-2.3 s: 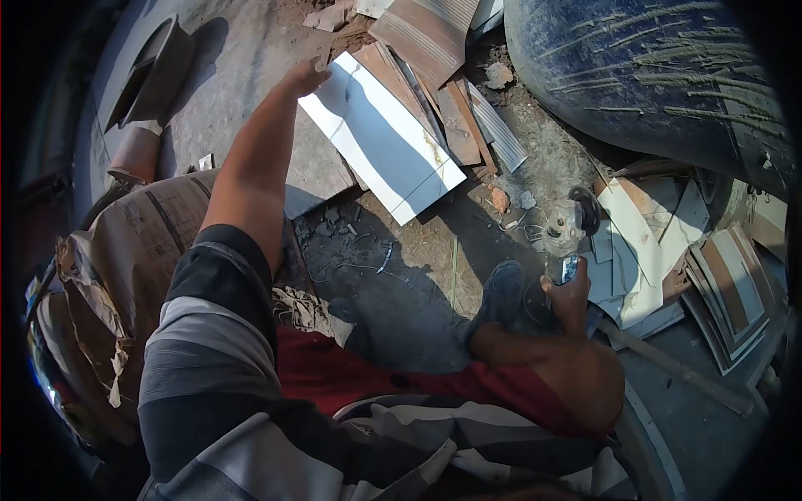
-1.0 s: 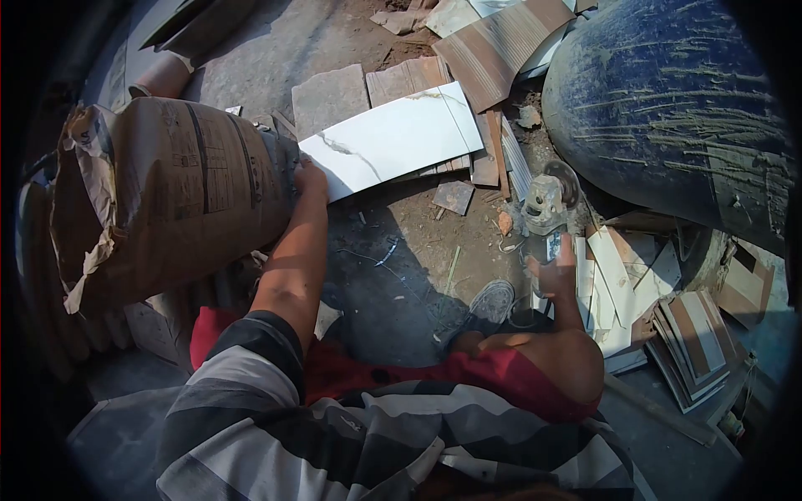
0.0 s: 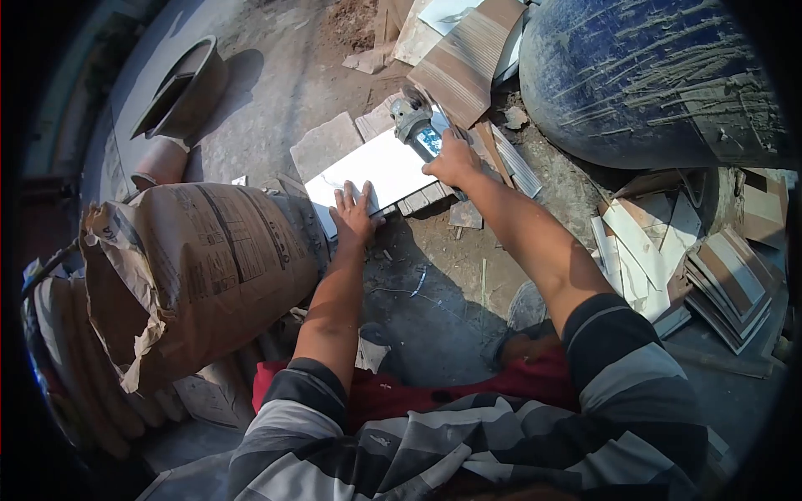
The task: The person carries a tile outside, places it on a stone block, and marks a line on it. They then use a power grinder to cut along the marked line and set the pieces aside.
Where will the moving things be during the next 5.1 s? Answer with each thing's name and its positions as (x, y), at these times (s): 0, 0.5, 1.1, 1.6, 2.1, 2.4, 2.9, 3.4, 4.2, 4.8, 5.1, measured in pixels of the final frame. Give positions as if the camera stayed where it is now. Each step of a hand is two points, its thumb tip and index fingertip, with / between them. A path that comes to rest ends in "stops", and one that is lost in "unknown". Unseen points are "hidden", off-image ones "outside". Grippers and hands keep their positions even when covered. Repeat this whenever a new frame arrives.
left hand: (381, 221)/(368, 183) (392, 217)/(393, 180) stops
right hand: (427, 169)/(447, 140) (416, 160)/(431, 139) stops

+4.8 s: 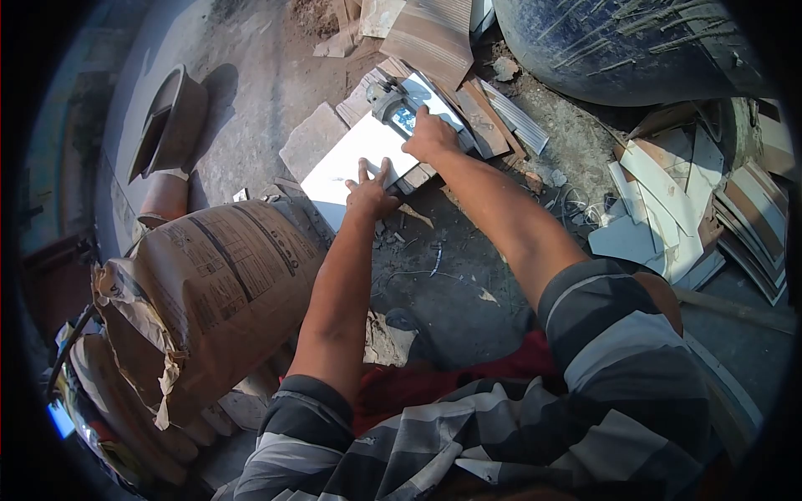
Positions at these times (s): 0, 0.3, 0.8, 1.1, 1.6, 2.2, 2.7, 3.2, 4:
angle grinder: (397, 113) (399, 114) (402, 116) (402, 116) (403, 116) (405, 118) (408, 121) (412, 125) hidden

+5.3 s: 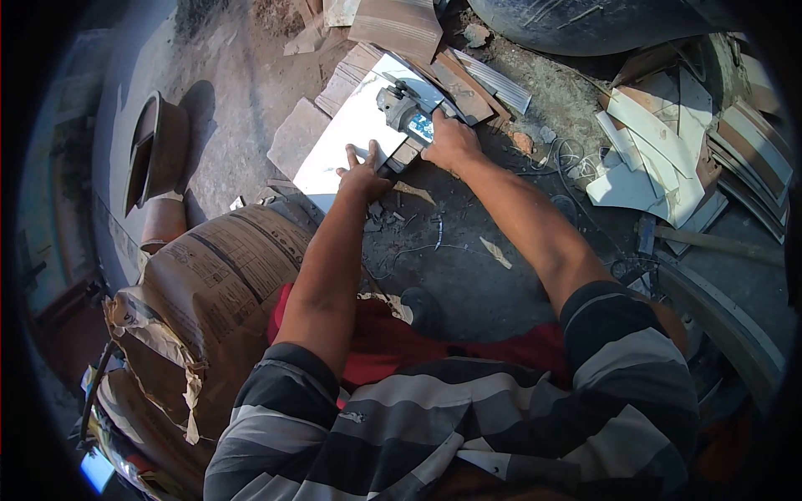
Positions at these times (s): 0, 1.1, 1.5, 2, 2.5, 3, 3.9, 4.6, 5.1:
angle grinder: (414, 119) (424, 127) (429, 130) (437, 136) (441, 139) (384, 101) (372, 92) (377, 95) (382, 99)
right hand: (430, 150)/(440, 121) (441, 160)/(451, 128) (446, 165)/(458, 135) (452, 169)/(464, 141) (456, 175)/(468, 145) (405, 132)/(416, 100) (391, 124)/(401, 94) (393, 125)/(405, 96) (399, 130)/(411, 101)

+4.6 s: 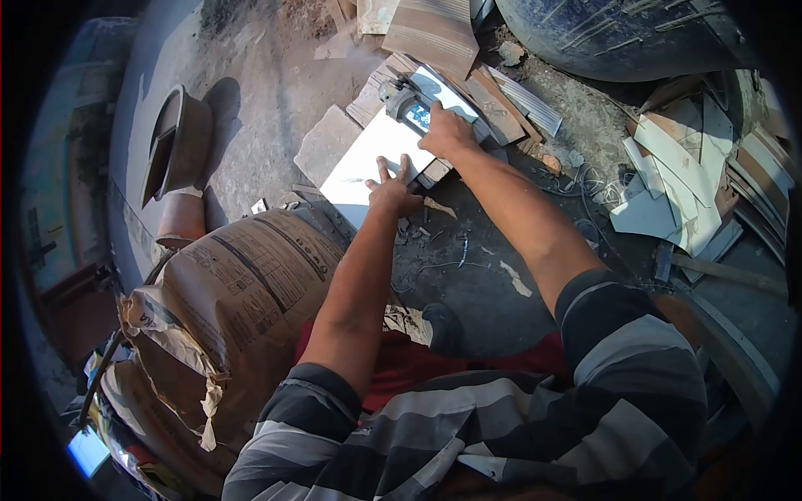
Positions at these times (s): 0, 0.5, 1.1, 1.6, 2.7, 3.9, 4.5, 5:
angle grinder: (412, 109) (418, 114) (426, 120) (434, 125) (445, 135) (458, 144) (461, 148) (464, 150)
right hand: (427, 141)/(440, 112) (433, 146)/(446, 117) (444, 153)/(455, 123) (451, 158)/(462, 126) (462, 168)/(472, 139) (474, 181)/(487, 149) (477, 183)/(490, 154) (478, 186)/(493, 155)

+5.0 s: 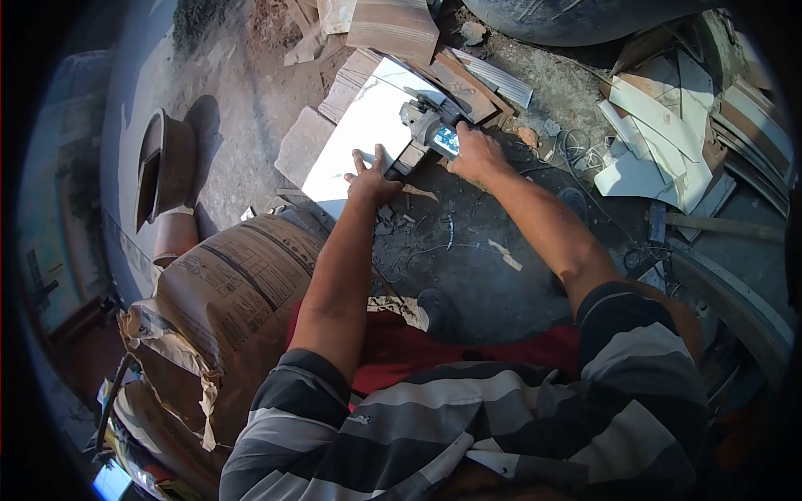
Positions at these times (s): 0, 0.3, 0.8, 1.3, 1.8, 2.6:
angle grinder: (435, 132) (438, 134) (461, 132) (467, 120) (495, 120) (542, 113)
right hand: (453, 164)/(464, 133) (456, 169)/(467, 135) (471, 171)/(487, 140) (467, 158)/(488, 133) (523, 155)/(533, 115) (545, 148)/(561, 117)

